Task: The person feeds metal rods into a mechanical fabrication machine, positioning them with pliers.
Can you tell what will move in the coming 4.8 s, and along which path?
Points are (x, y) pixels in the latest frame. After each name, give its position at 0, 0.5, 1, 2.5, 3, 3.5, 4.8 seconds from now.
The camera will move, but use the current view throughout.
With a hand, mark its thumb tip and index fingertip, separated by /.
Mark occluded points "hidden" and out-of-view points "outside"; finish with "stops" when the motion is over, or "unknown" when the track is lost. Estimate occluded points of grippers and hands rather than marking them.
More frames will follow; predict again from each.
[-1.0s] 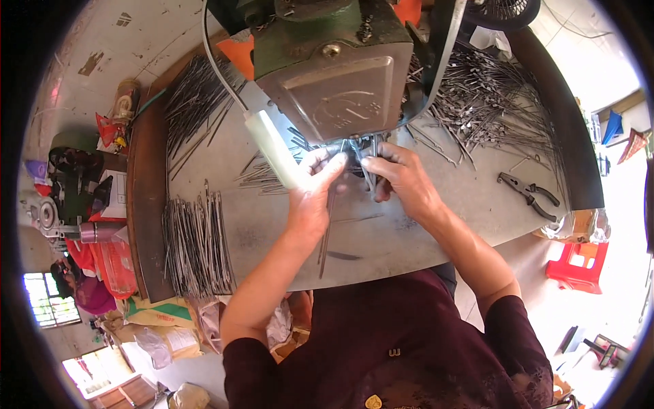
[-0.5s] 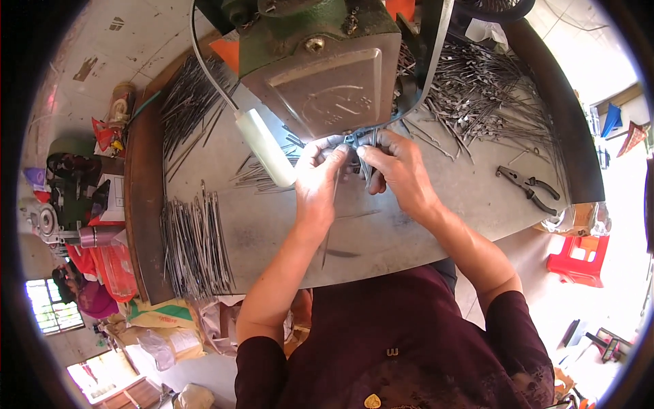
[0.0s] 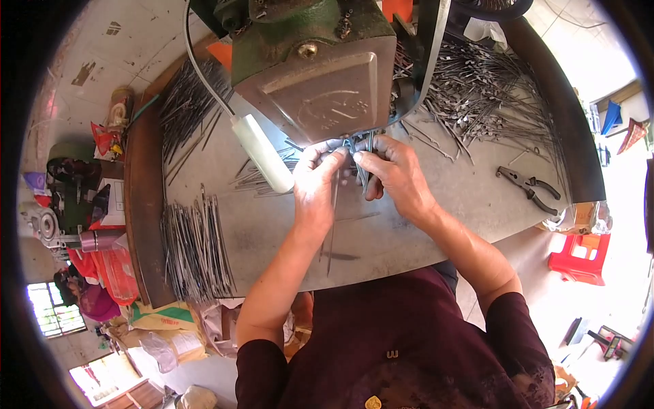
long thin metal rod: (334, 209) (338, 211) (344, 215) (360, 207) (361, 196) (364, 196) (354, 202)
left hand: (341, 152)/(340, 144) (341, 150)/(344, 144) (343, 152)/(349, 147) (339, 163)/(339, 160) (342, 150)/(341, 143) (343, 152)/(343, 143) (351, 200)/(349, 180)
right hand: (364, 156)/(360, 161) (361, 155)/(358, 159) (362, 157)/(360, 161) (363, 175)/(362, 171) (363, 166)/(362, 163) (364, 164)/(363, 164) (362, 177)/(360, 168)

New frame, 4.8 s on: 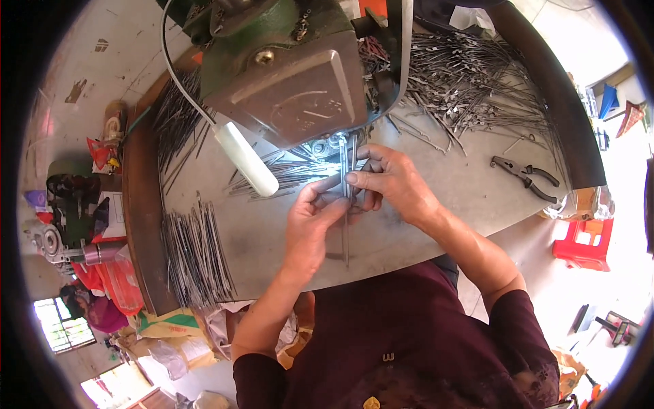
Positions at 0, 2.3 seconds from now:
long thin metal rod: (345, 201) (303, 167)
small bunch of short metal rods: (354, 168) (369, 138)
left hand: (342, 199)/(339, 179) (302, 156)/(295, 154)
right hand: (352, 176)/(350, 167) (381, 134)/(375, 135)

